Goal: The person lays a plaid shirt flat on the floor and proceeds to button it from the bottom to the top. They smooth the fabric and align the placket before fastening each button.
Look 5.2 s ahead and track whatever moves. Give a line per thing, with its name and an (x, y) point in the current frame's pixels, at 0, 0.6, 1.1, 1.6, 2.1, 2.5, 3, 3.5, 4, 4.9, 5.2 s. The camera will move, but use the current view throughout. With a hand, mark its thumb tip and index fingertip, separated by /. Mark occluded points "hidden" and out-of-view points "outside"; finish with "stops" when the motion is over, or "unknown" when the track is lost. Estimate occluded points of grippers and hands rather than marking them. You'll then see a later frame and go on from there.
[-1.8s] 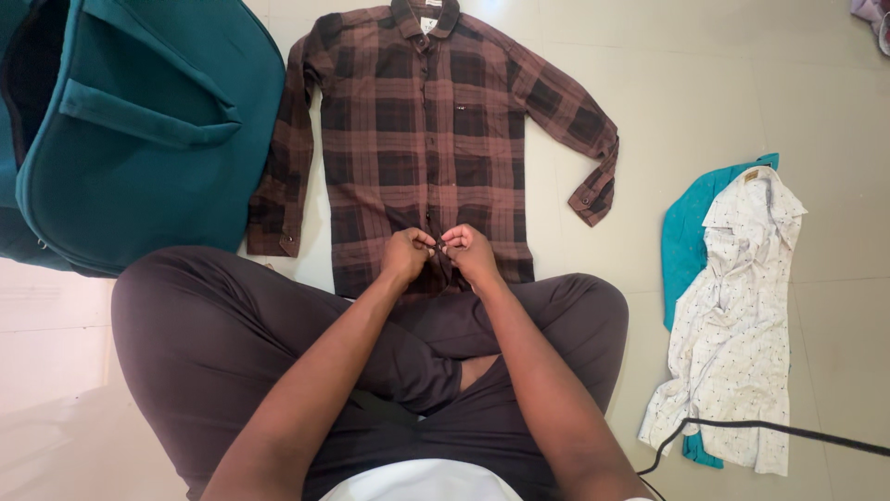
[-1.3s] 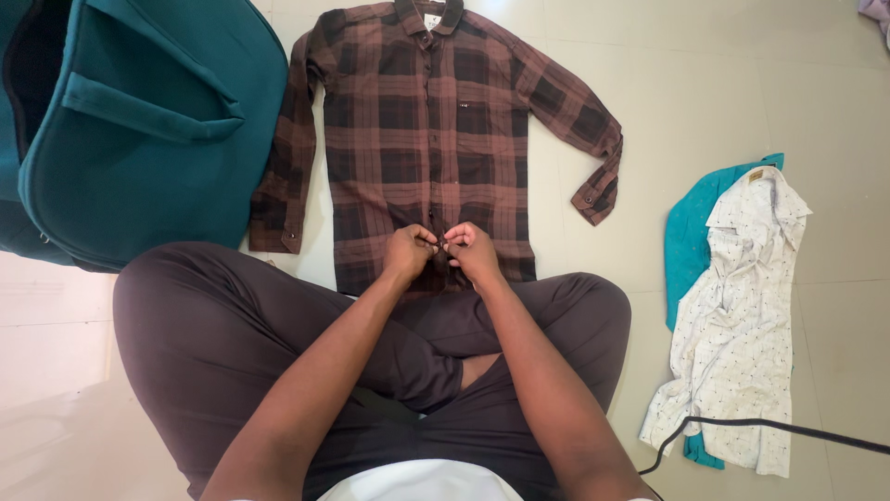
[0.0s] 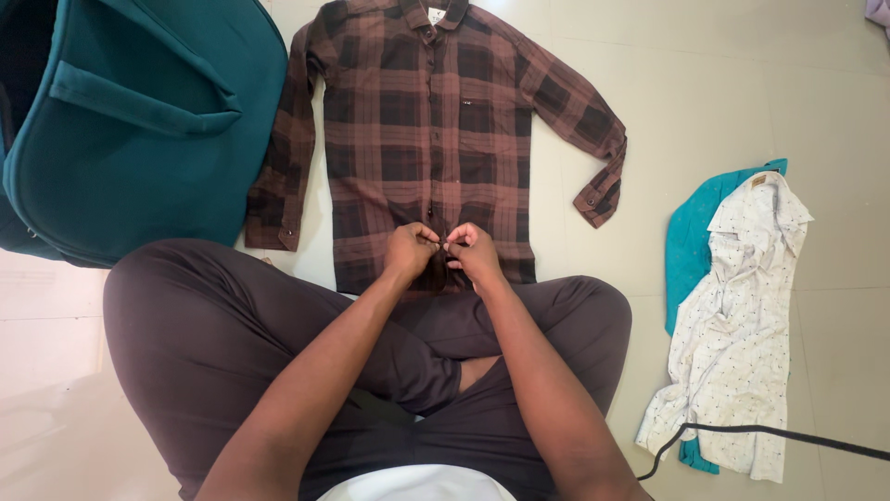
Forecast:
left hand: (436, 246)/(433, 240) (437, 245)/(434, 239) (441, 240)/(437, 240) (437, 239)/(433, 238) (433, 242)/(432, 239) (431, 250)/(426, 247) (426, 300)/(410, 245) (405, 279)/(392, 226) (408, 296)/(389, 220) (403, 257)/(373, 187) (403, 271)/(371, 194)
right hand: (447, 245)/(450, 240) (448, 243)/(451, 231) (446, 245)/(449, 235) (444, 248)/(443, 240) (448, 250)/(445, 244) (432, 270)/(446, 251) (441, 302)/(446, 259) (412, 290)/(423, 286) (553, 205)/(586, 188) (452, 232)/(497, 188) (455, 242)/(503, 198)

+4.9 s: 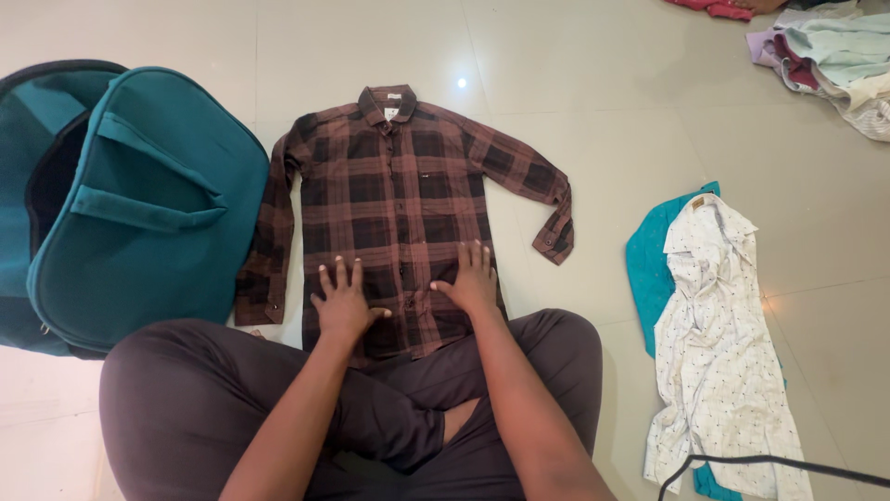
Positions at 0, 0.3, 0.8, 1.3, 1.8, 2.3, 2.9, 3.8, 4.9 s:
left hand: (389, 315)/(354, 257) (390, 326)/(354, 262) (395, 326)/(358, 259) (372, 275)/(362, 256) (404, 272)/(404, 263) (405, 279)/(404, 272) (403, 277)/(401, 271) (409, 274)/(407, 273) (407, 272)/(400, 267)
right hand: (432, 286)/(466, 241) (436, 295)/(473, 249) (427, 296)/(457, 244) (451, 265)/(463, 251) (419, 281)/(425, 270) (413, 285)/(422, 267) (417, 268)/(425, 267) (425, 267)/(420, 266) (412, 268)/(411, 266)

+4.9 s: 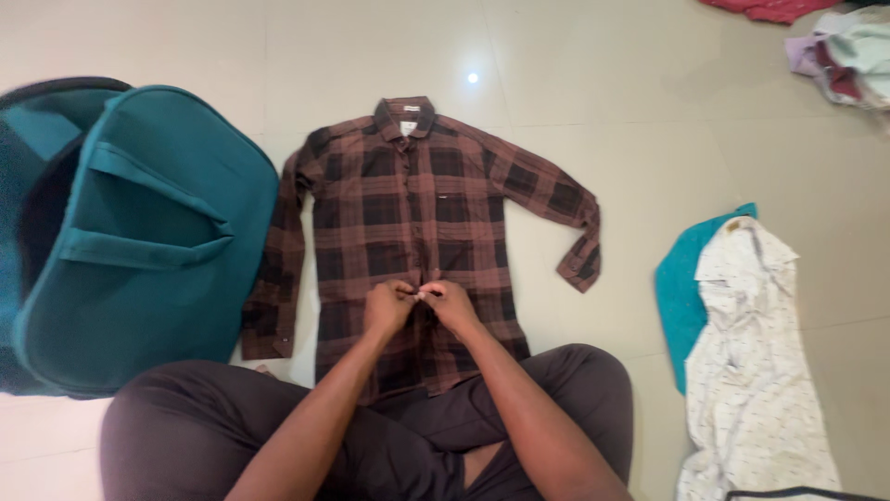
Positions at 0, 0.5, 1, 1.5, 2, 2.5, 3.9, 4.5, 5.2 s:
right hand: (421, 292)/(420, 289) (417, 297)/(419, 291) (429, 301)/(429, 294) (428, 298)/(431, 288) (432, 295)/(439, 281) (429, 297)/(434, 286) stops

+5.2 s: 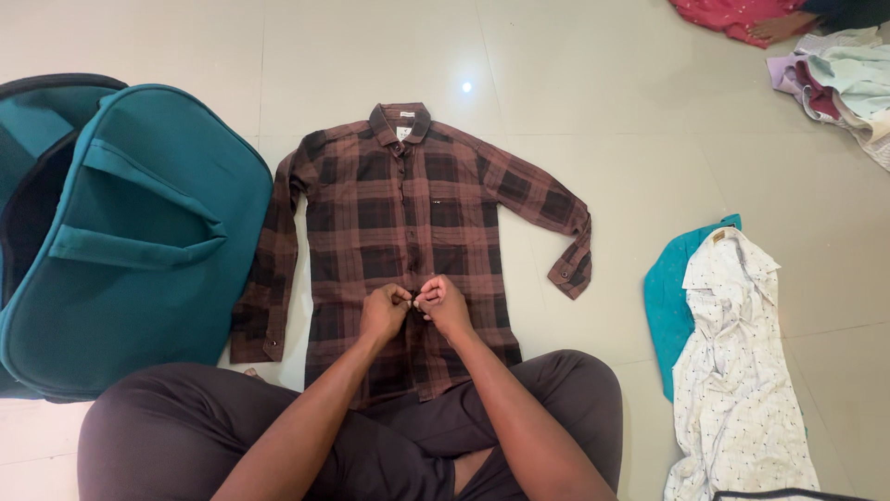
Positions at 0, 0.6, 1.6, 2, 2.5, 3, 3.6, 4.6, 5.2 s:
left hand: (407, 302)/(405, 296) (411, 296)/(407, 298) (406, 298)/(401, 290) (408, 299)/(400, 290) (408, 321)/(402, 320) (407, 319)/(401, 319) (418, 335)/(377, 279) (390, 277)/(366, 242) (405, 272)/(372, 238)
right hand: (416, 301)/(423, 290) (416, 303)/(422, 298) (415, 307)/(420, 297) (405, 340)/(428, 325) (412, 368)/(427, 348) (418, 372)/(433, 359) (438, 323)/(473, 263) (400, 364)/(405, 310) (423, 326)/(434, 304)

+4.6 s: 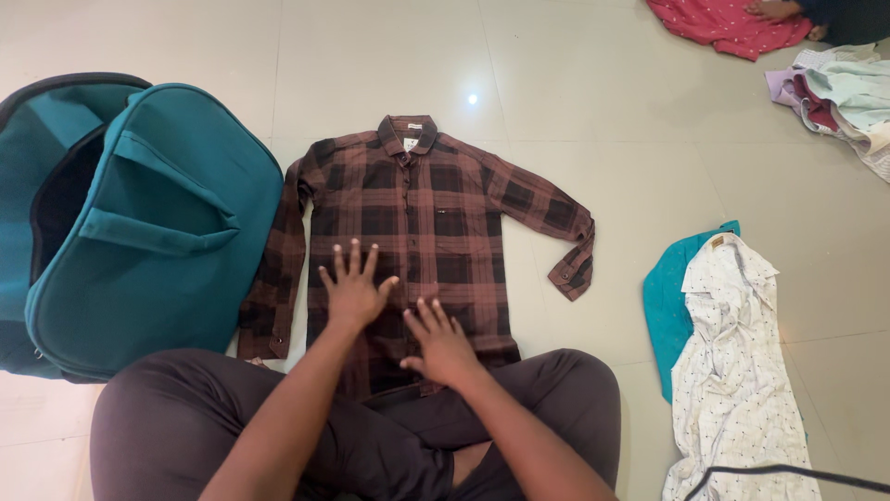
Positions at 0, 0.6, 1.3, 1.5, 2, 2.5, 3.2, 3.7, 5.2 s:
brown and black plaid shirt: (409, 253) (411, 259) (410, 263) stops
left hand: (396, 278)/(373, 244) (410, 273)/(379, 240) (425, 345)/(386, 283) (422, 354)/(387, 287) (420, 345)/(381, 281) (406, 295)/(408, 289) (407, 297)/(408, 294) (410, 300)/(411, 293) (416, 301)/(414, 296)
right hand: (404, 363)/(410, 311) (427, 325)/(437, 305) (453, 335)/(480, 274) (445, 324)/(466, 268) (452, 319)/(473, 277) (417, 300)/(423, 290) (417, 298)/(422, 293) (418, 299)/(424, 295) (432, 301)/(439, 289)

